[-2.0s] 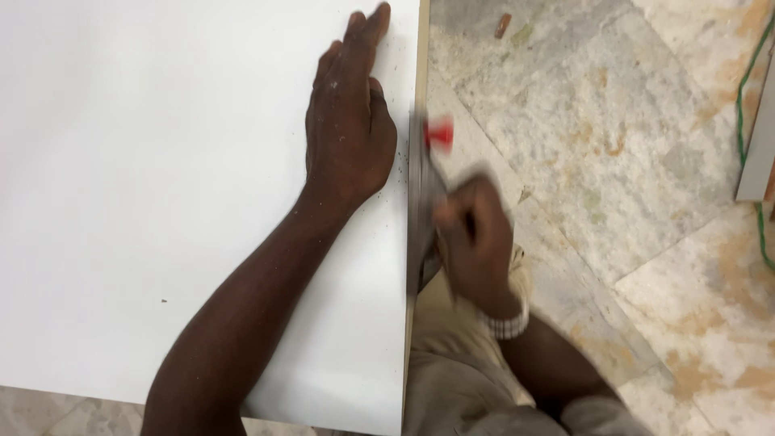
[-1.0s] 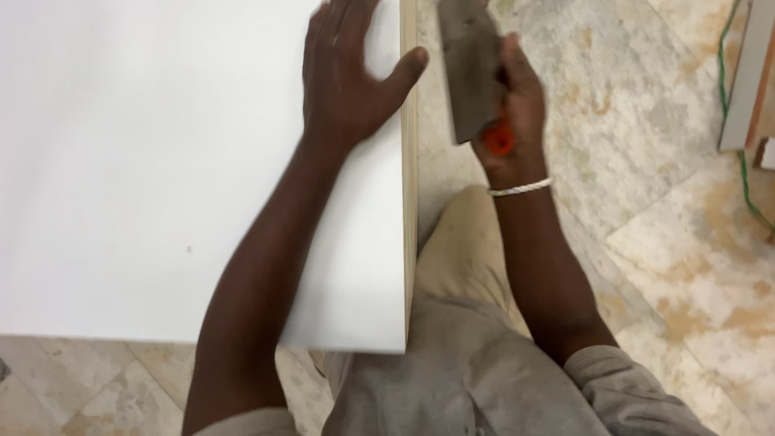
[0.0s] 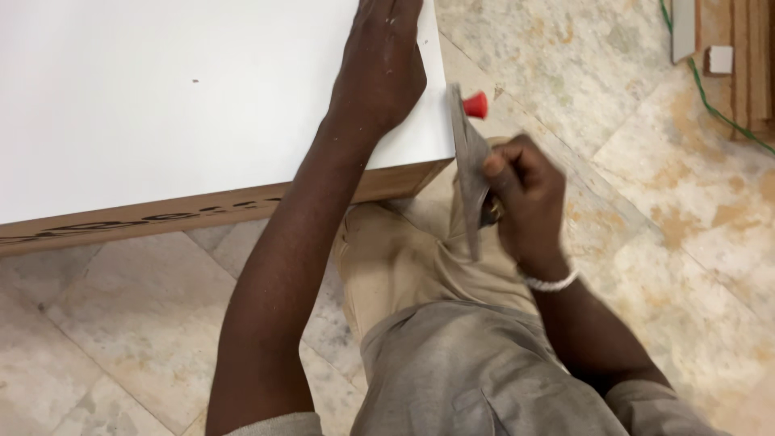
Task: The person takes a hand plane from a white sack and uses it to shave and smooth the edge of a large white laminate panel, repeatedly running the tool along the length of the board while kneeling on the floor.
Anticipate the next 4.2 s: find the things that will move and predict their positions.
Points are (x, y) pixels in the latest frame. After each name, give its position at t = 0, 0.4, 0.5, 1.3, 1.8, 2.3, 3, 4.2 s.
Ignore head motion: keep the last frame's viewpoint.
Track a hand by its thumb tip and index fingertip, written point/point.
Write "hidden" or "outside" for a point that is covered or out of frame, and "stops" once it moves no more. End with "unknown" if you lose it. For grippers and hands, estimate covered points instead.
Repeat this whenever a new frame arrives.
metal hand plane with red knob: (473, 170) (471, 165) (461, 104) (442, 1) outside outside outside outside
left hand: (402, 36)/outside (398, 46)/(421, 3) (396, 46)/outside outside outside outside outside outside
right hand: (486, 155)/(484, 166) (491, 147)/(486, 165) (485, 93)/(480, 110) outside outside outside outside outside

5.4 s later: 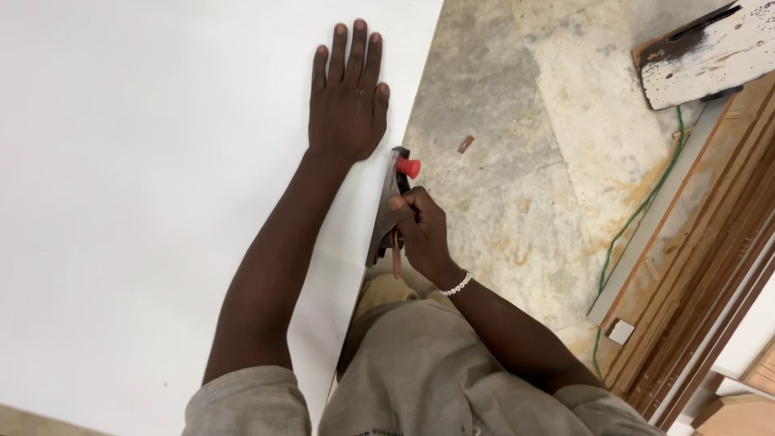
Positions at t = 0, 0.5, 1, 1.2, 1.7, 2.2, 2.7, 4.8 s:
metal hand plane with red knob: (390, 208) (399, 173) (405, 167) (401, 175) (397, 174) (429, 77) (439, 36) (443, 13)
left hand: (382, 86)/(374, 36) (393, 37)/(385, 7) (395, 38)/(389, 14) (395, 33)/outside (395, 27)/outside (400, 25)/outside outside unknown
right hand: (398, 187)/(406, 200) (410, 163)/(415, 176) (413, 159)/(409, 170) (419, 153)/(416, 161) (408, 150)/(408, 167) (435, 73)/(433, 86) (453, 22)/(450, 44) outside/(454, 13)

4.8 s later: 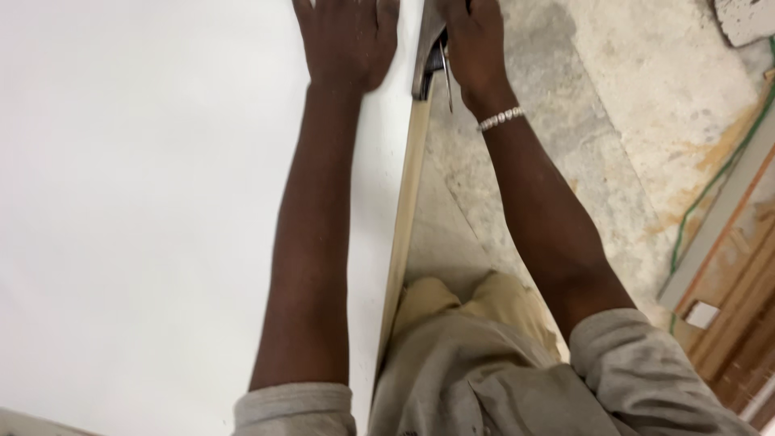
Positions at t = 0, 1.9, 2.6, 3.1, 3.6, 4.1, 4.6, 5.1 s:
metal hand plane with red knob: (430, 34) (419, 103) (433, 52) (476, 170) (455, 143) (363, 162) outside (365, 88)
right hand: (446, 4)/(443, 30) (426, 91)/(436, 112) (448, 22)/(446, 52) (496, 147)/(486, 162) (483, 114)/(470, 127) (366, 160)/(366, 131) unknown

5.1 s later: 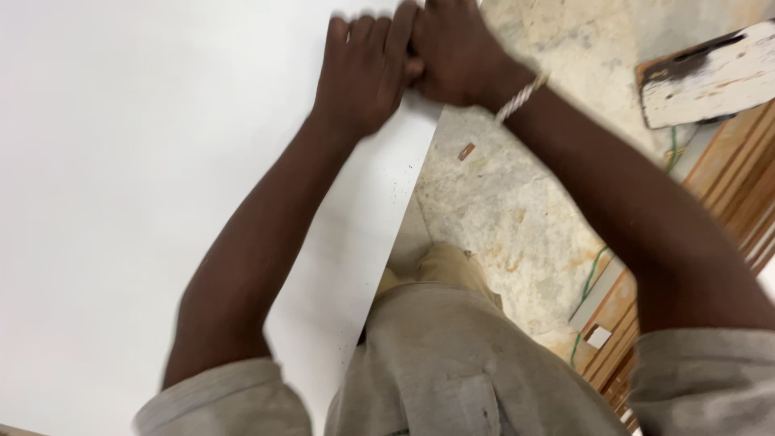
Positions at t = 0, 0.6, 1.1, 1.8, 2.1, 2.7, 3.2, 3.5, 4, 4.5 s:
metal hand plane with red knob: (414, 82) (413, 10) (411, 0) (441, 27) (439, 56) (426, 10) (440, 39) (437, 42) (412, 162) (419, 135)
left hand: (418, 52)/outside outside (400, 3)/(402, 6) (424, 31)/(427, 6) (421, 54)/outside (415, 9)/outside (419, 36)/outside (413, 42)/outside (414, 174)/(411, 115) (404, 134)/(419, 79)
right hand: (403, 75)/(413, 57) (396, 40)/(412, 12) (393, 19)/(406, 15) (439, 45)/(443, 33) (435, 61)/(439, 40) (418, 33)/(423, 19) (432, 32)/(443, 10) (432, 47)/(440, 27) (406, 179)/(415, 150) (415, 138)/(420, 107)

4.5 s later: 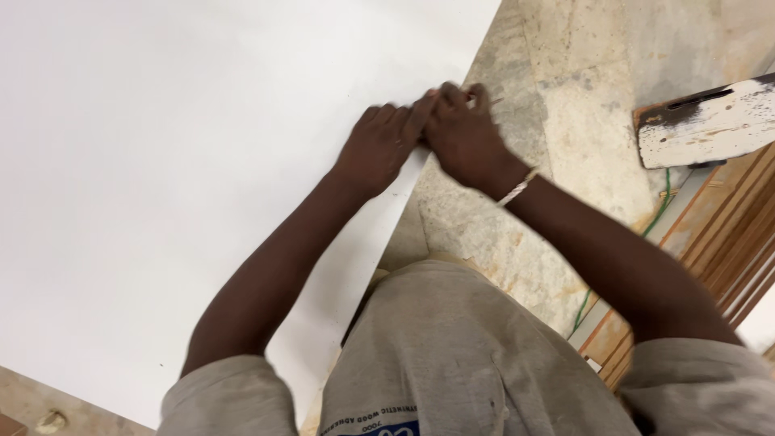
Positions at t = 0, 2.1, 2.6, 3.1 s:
metal hand plane with red knob: (424, 136) (469, 26) (443, 31) (417, 37)
left hand: (411, 133)/(428, 86) (459, 38)/(464, 18) unknown
right hand: (420, 139)/(427, 112) (451, 33)/(461, 23) unknown

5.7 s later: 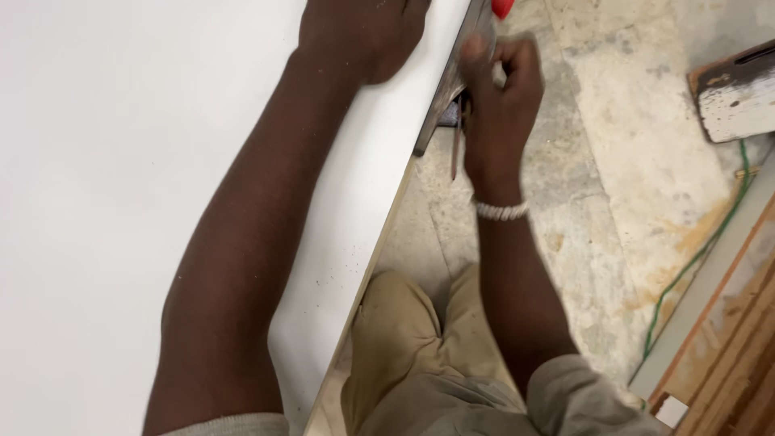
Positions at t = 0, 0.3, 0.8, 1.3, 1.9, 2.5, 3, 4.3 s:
metal hand plane with red knob: (458, 67) (418, 166) (475, 27) outside outside outside outside outside
left hand: outside/(405, 2) outside outside outside outside outside outside outside
right hand: (465, 70)/(473, 88) (430, 158)/(433, 151) (492, 4)/(490, 23) outside outside outside outside outside

